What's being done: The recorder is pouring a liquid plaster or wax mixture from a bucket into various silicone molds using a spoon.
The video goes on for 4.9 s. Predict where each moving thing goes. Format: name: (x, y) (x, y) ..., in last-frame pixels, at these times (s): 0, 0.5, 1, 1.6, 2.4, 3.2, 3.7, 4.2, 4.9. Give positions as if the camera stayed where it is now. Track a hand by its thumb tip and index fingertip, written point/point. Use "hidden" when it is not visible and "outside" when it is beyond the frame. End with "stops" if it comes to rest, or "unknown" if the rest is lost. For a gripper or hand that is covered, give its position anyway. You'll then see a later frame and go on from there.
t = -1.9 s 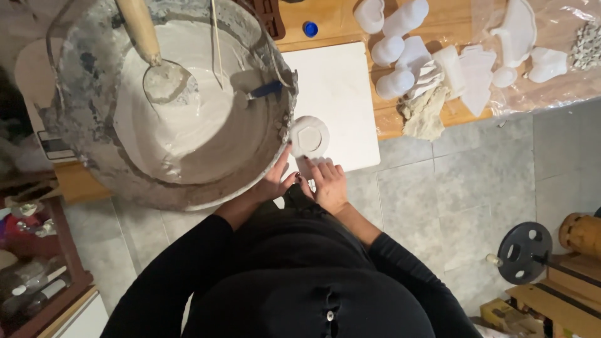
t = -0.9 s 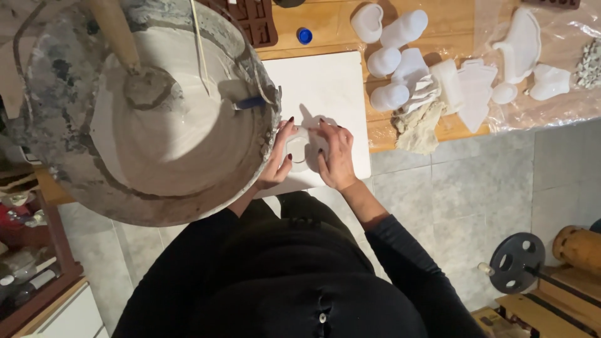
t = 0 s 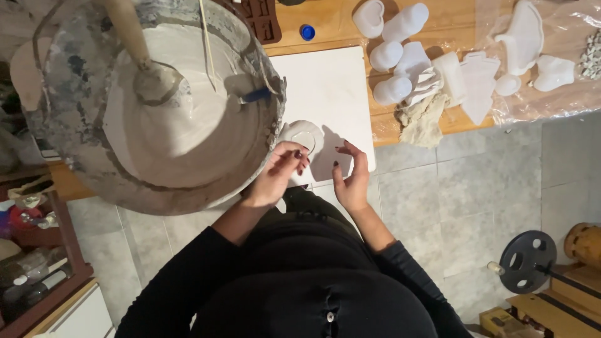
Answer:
blue-handled spoon: (246, 99) (246, 99) (246, 99) (246, 99) (246, 99) (240, 101) (211, 117) (219, 130) (327, 102)
left hand: (299, 158)/(305, 157) (128, 101)/(134, 104) (152, 114)/(141, 111) (293, 184)/(284, 145) (306, 174)/(296, 131) (304, 167)/(290, 136) (294, 171)/(278, 138) (272, 150)/(290, 137) (298, 167)/(288, 137)
right hand: (338, 165)/(346, 142) (338, 168)/(348, 145) (342, 171)/(349, 147) (330, 171)/(351, 138) (320, 176)/(331, 157) (257, 102)/(254, 91) (246, 109)/(231, 100) (235, 104)/(226, 105) (362, 98)/(349, 88)

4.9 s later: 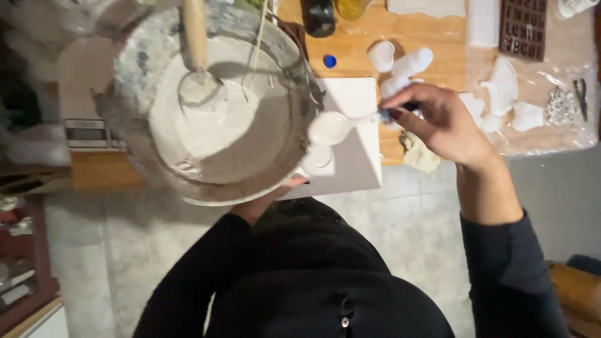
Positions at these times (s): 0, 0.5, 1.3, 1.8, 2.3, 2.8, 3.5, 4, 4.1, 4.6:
blue-handled spoon: (359, 120) (346, 160) (352, 162) (289, 104) (273, 119) stops
left hand: (309, 182)/(301, 154) (305, 184)/(298, 165) (302, 181)/(297, 170) (306, 182)/(294, 154) (288, 179)/(284, 156) (286, 181)/(282, 165) (253, 191)/(257, 183) (253, 181)/(272, 178) stops
right hand: (393, 119)/(382, 109) (373, 168)/(367, 162) (376, 171)/(370, 166) (317, 108)/(310, 102) (375, 184)/(361, 183) (359, 196)/(328, 189) (364, 193)/(333, 185) (364, 197)/(335, 184) (361, 197)/(334, 184) (355, 199)/(329, 185)

